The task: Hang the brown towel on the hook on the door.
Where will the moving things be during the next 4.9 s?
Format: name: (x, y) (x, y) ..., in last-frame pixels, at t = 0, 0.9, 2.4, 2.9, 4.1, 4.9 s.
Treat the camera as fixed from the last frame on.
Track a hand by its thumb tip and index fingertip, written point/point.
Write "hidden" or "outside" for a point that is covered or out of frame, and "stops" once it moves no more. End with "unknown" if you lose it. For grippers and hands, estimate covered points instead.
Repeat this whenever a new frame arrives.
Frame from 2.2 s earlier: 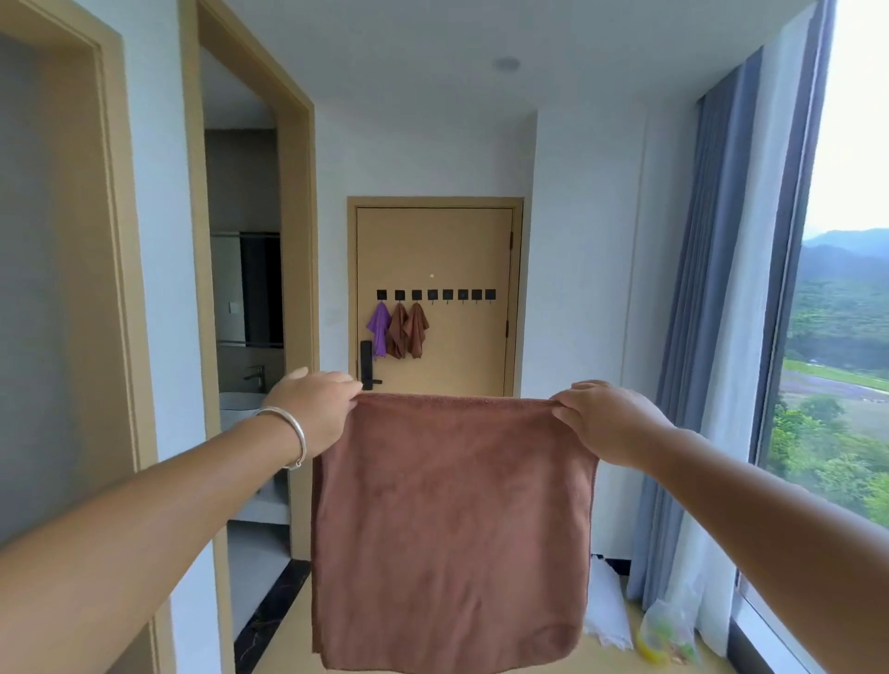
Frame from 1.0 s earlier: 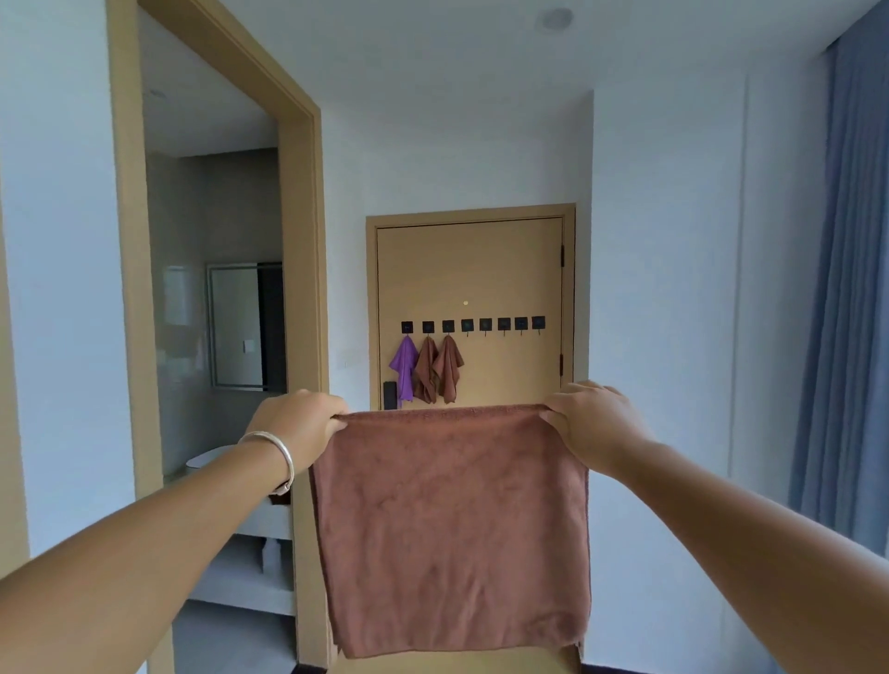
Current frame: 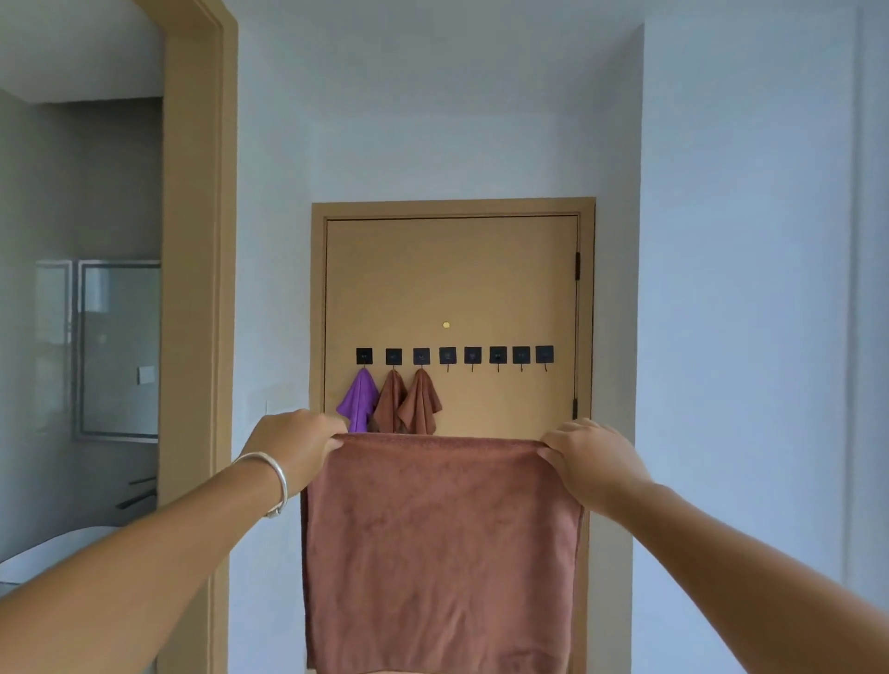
brown towel: (442, 556) (450, 439) (448, 392) (441, 401) (448, 403) (446, 387)
left hand: (338, 428)/(332, 446) (397, 386)/(393, 396) (422, 365)/(430, 360) (437, 384)/(440, 385) (432, 408)/(438, 403) (496, 372)/(499, 351)
right hand: (541, 442)/(544, 457) (497, 387)/(499, 394) (467, 363)/(466, 364) (458, 377)/(456, 377) (457, 400)/(456, 399) (503, 379)/(514, 365)

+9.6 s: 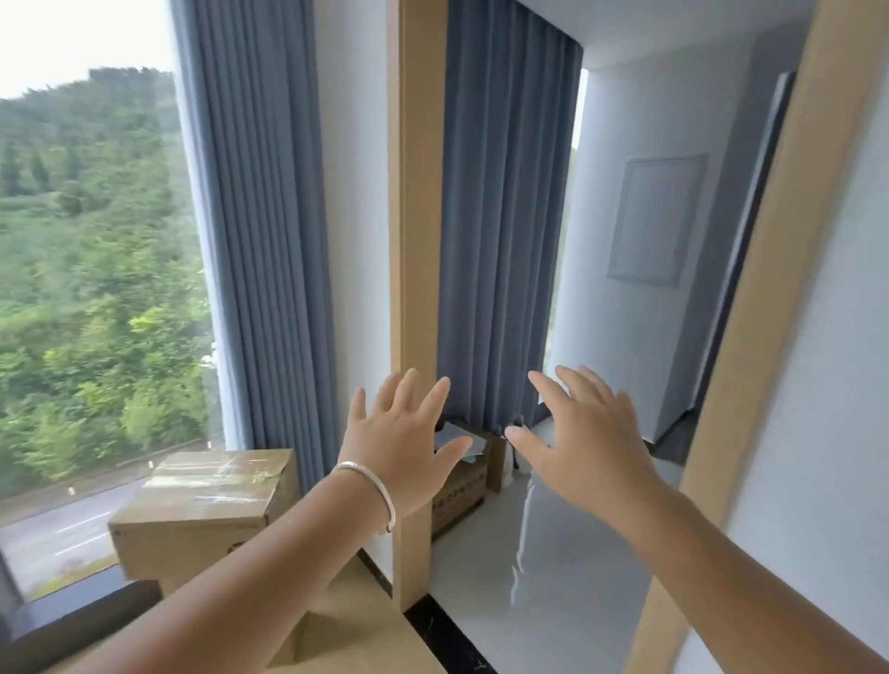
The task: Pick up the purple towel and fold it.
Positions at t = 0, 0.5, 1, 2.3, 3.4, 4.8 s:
left hand: (465, 430)/(446, 368) (239, 408)/(207, 367) (104, 419)/(66, 395) (27, 658)/outside outside outside
right hand: (510, 421)/(533, 367) (288, 402)/(300, 358) (145, 416)/(147, 382) (98, 603)/(88, 587) outside outside

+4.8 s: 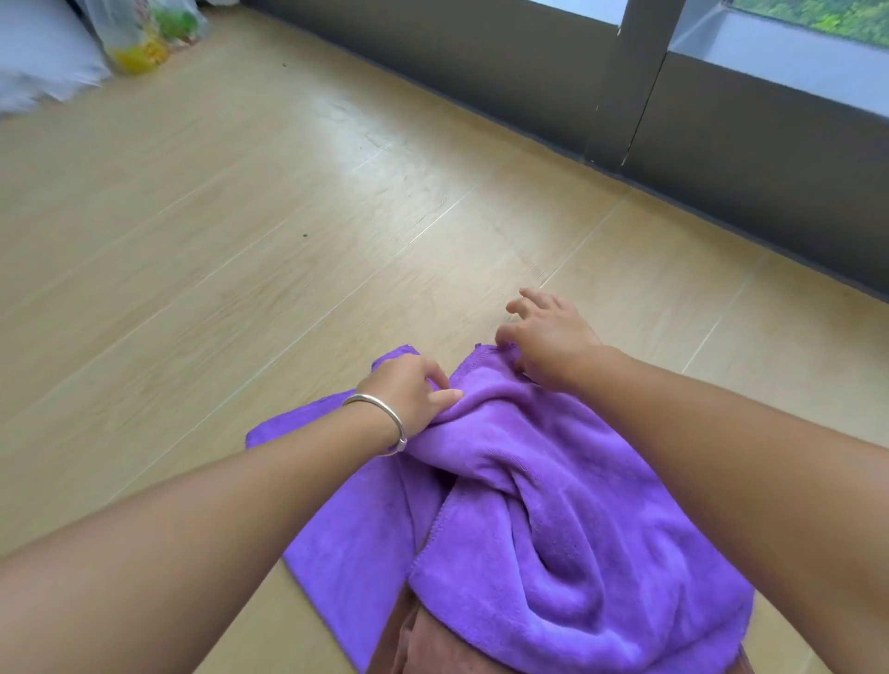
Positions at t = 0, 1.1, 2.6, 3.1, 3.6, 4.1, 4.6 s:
purple towel: (563, 521) (556, 409) hidden hidden hidden hidden outside
left hand: (460, 392)/(447, 391) (408, 341)/(378, 350) unknown
right hand: (512, 353)/(494, 337) (615, 107)/(601, 127) unknown

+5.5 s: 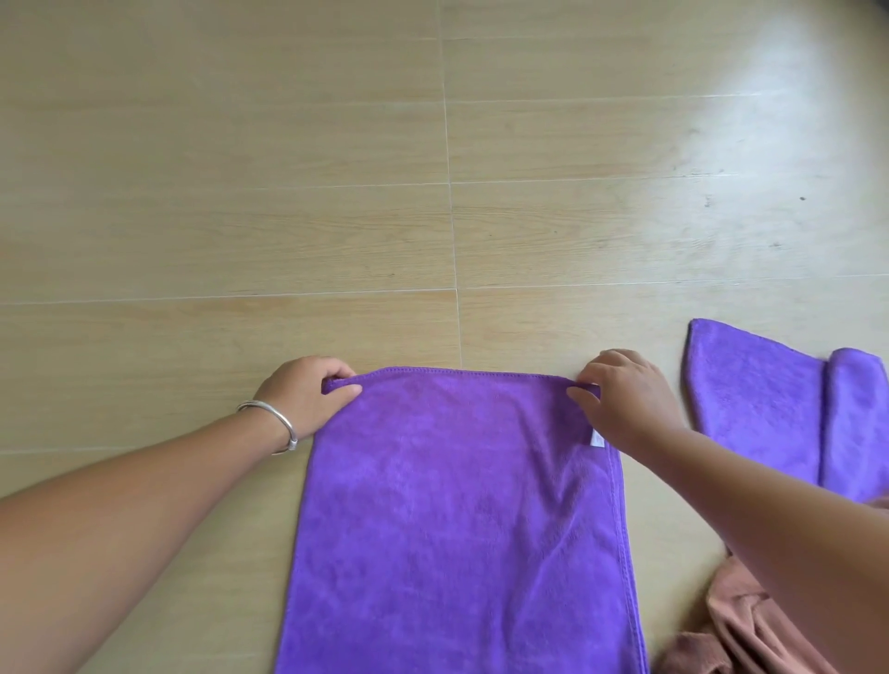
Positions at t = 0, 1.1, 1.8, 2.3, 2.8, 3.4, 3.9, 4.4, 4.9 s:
purple towel: (461, 525) hidden outside (474, 561) (471, 536) (470, 524) (469, 414) (467, 416) (471, 401)

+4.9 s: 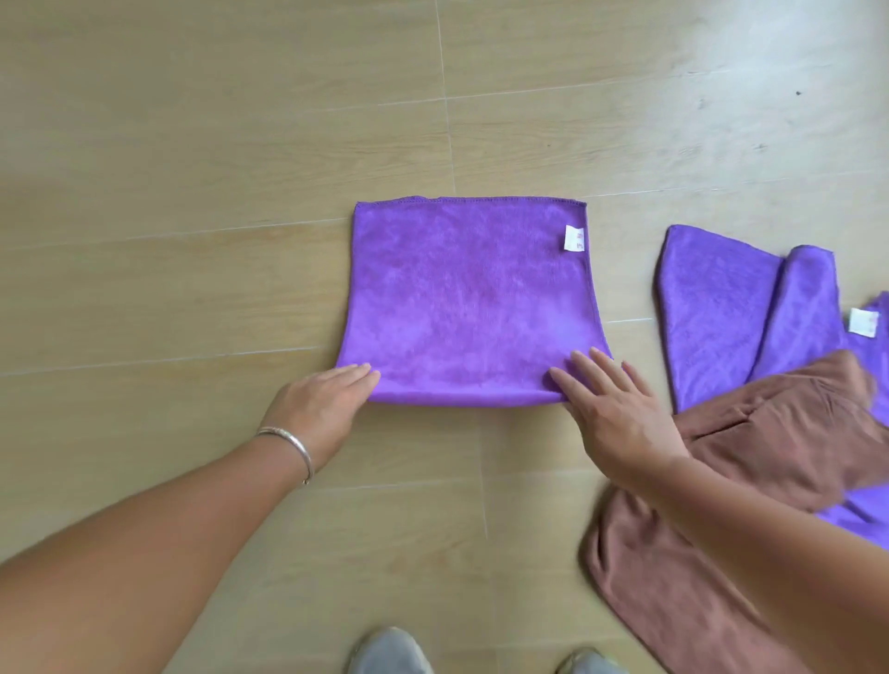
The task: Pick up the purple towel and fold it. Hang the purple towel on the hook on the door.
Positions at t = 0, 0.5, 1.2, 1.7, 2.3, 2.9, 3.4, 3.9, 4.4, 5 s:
purple towel: (469, 306) (485, 380) hidden hidden hidden hidden hidden hidden hidden hidden
left hand: (353, 391)/(384, 360) (16, 213)/(151, 112) unknown
right hand: (578, 409)/(558, 370) outside/(858, 78) unknown

